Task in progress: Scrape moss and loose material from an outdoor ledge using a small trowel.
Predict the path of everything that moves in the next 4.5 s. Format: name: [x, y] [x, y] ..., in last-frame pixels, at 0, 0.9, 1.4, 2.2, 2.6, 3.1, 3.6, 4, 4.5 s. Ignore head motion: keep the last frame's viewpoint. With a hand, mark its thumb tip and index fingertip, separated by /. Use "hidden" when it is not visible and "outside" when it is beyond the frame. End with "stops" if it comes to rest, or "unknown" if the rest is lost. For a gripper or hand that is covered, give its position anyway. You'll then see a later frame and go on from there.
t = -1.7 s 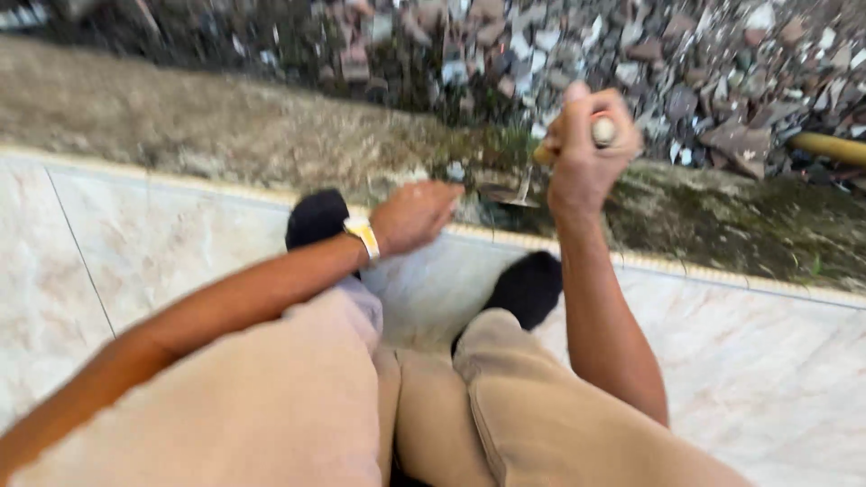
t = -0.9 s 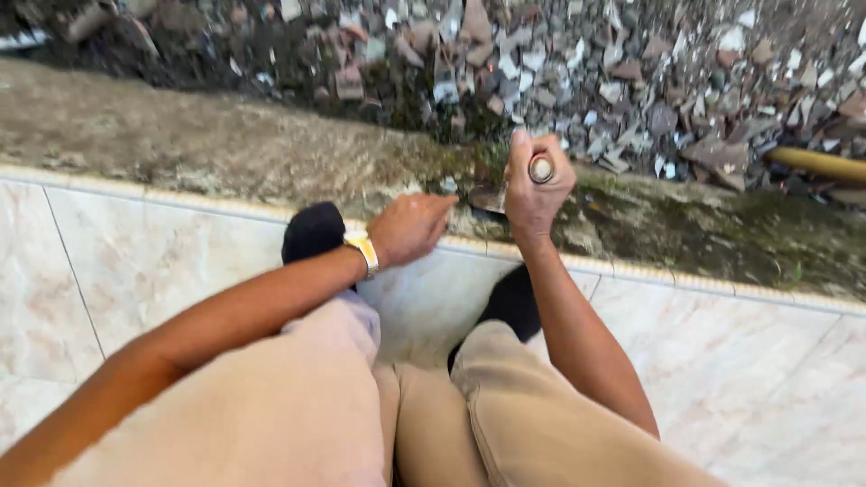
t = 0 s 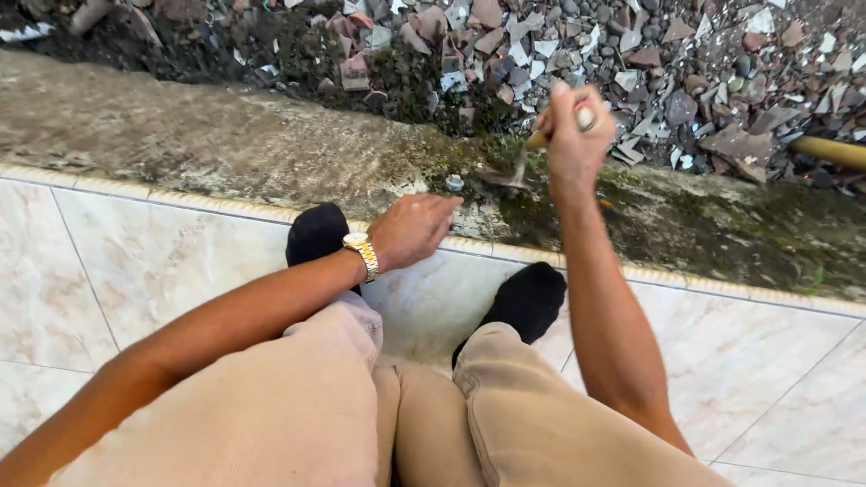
small trowel with orange and wooden handle: [536, 142] [512, 115] [510, 118] [474, 140] [472, 142] [451, 147] [479, 147] [461, 154] [448, 163]
left hand: [450, 221]/[456, 199] [450, 217]/[460, 195] [446, 219]/[456, 195] [445, 223]/[452, 202] [443, 222]/[452, 201] [438, 222]/[445, 201] [436, 216]/[426, 218] stops
right hand: [553, 86]/[550, 111] [522, 78]/[521, 95] [516, 89]/[520, 100] [484, 144]/[483, 143] [478, 145]/[475, 140] [462, 137]/[462, 131] [498, 156]/[495, 139] [480, 157]/[477, 143] [461, 173]/[457, 157]

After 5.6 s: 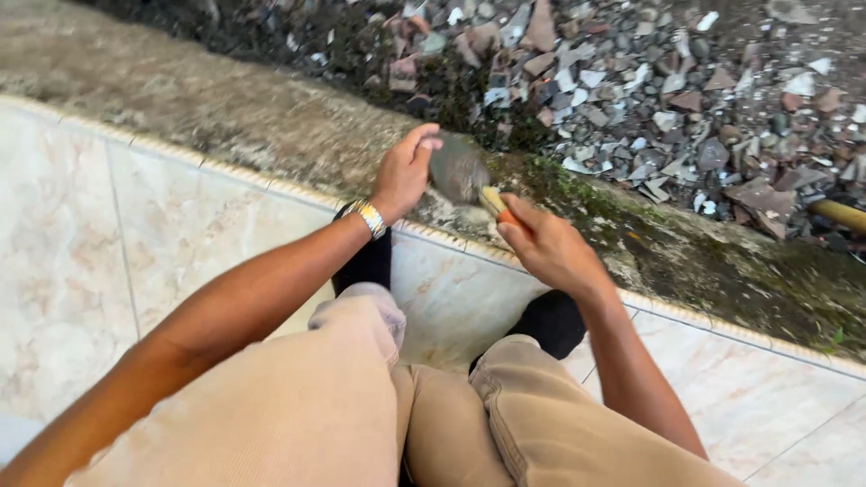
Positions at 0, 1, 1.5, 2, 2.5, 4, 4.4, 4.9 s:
small trowel with orange and wooden handle: [489, 198] [496, 206] [606, 187] [593, 243] [597, 226] [567, 216] [560, 187] [551, 195]
left hand: [428, 143]/[434, 132] [487, 240]/[505, 191] [554, 204]/[578, 144] [499, 274]/[511, 202] [502, 272]/[516, 209] [503, 265]/[510, 175] [501, 265]/[507, 174] [500, 258]/[506, 169]
right hand: [505, 220]/[508, 189] [526, 233]/[521, 206] [605, 165]/[624, 165] [622, 208]/[624, 232] [604, 191]/[611, 213] [568, 178]/[577, 193] [564, 156]/[574, 174] [557, 178]/[567, 186]

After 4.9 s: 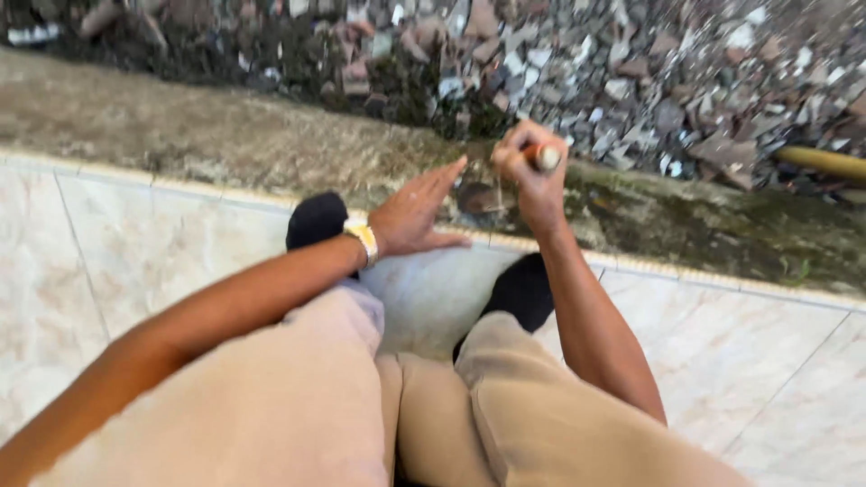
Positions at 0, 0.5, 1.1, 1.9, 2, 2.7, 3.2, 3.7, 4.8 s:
small trowel with orange and wooden handle: [506, 173] [524, 150] [480, 177] [490, 176] [491, 183] [540, 144] [567, 133] [569, 137] [530, 206]
left hand: [470, 243]/[463, 154] [470, 246]/[458, 155] [469, 248]/[455, 154] [467, 246]/[451, 154] [467, 246]/[449, 154] [453, 184]/[461, 163] [452, 180]/[448, 176] [456, 158]/[461, 147] [475, 216]/[471, 208]
right hand: [509, 155]/[520, 163] [524, 122]/[528, 132] [479, 207]/[475, 180] [489, 202]/[485, 182] [491, 206]/[488, 187] [540, 160]/[544, 150] [570, 152]/[574, 142] [576, 153]/[579, 143] [542, 169]/[546, 173]

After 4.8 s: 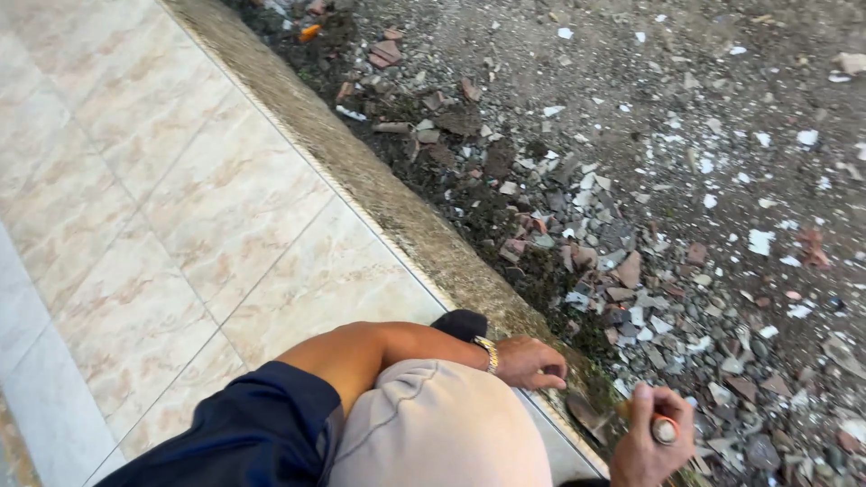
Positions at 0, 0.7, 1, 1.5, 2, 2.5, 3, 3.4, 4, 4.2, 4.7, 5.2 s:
small trowel with orange and wooden handle: [620, 411] [616, 418] [624, 420] [621, 400] [692, 416] [688, 416] [699, 420] [676, 401] [684, 409] [676, 399] [663, 403] [691, 404]
left hand: [560, 388]/[557, 379] [543, 388]/[543, 377] [543, 395]/[544, 384] [544, 391]/[559, 375] [570, 408]/[583, 381] [566, 421]/[579, 373] [566, 420]/[577, 372] [565, 420]/[578, 372] [568, 417]/[581, 369] [566, 417]/[580, 368] [566, 418]/[594, 355] [568, 423]/[599, 350]
right hand: [646, 388]/[647, 393] [638, 393]/[638, 395] [649, 392]/[655, 393] [629, 367]/[629, 390] [741, 401]/[719, 414] [748, 397]/[723, 417] [791, 400]/[750, 423] [732, 373]/[708, 391] [752, 383]/[723, 399] [737, 374]/[709, 392] [725, 382]/[700, 399] [765, 382]/[742, 396]

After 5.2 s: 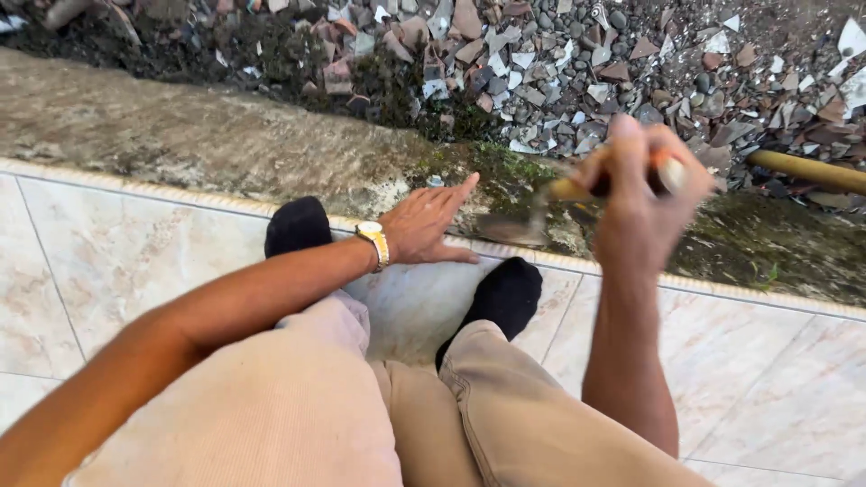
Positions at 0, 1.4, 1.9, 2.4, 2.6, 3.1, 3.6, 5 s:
small trowel with orange and wooden handle: [563, 191] [570, 196] [548, 175] [544, 142] [531, 142] [514, 113] [517, 119] [519, 119]
left hand: [476, 261]/[472, 169] [479, 257]/[472, 168] [478, 253]/[471, 165] [477, 252]/[473, 165] [477, 250]/[472, 163] [474, 249]/[471, 171] [470, 248]/[464, 172] [471, 243]/[463, 170]
right hand: [627, 118]/[609, 150] [604, 128]/[590, 164] [577, 129]/[566, 150] [560, 106]/[553, 133] [550, 105]/[542, 125] [522, 83]/[517, 97] [524, 79]/[523, 92] [532, 96]/[526, 104]

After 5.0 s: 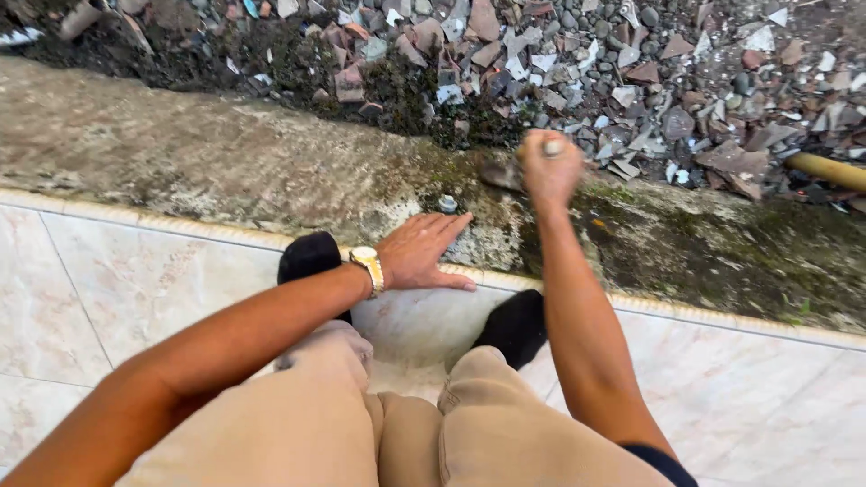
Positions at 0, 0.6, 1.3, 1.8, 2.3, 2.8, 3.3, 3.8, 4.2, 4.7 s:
small trowel with orange and wooden handle: [522, 158] [516, 165] [506, 154] [518, 168] [517, 180] [548, 218] [533, 203] [522, 197] [527, 195] [536, 189]
left hand: [471, 293]/[464, 215] [467, 294]/[461, 216] [469, 297]/[463, 217] [469, 295]/[463, 216] [468, 297]/[461, 217] [468, 295]/[460, 215] [466, 293]/[459, 214] [466, 293]/[459, 213] [469, 296]/[461, 202] [473, 296]/[458, 194]
right hand: [535, 136]/[530, 142] [520, 139]/[517, 142] [503, 139]/[504, 139] [514, 159]/[514, 156] [519, 172]/[521, 168] [573, 173]/[559, 189] [552, 173]/[545, 182] [543, 165]/[539, 182] [543, 158]/[535, 175] [555, 157]/[549, 169]

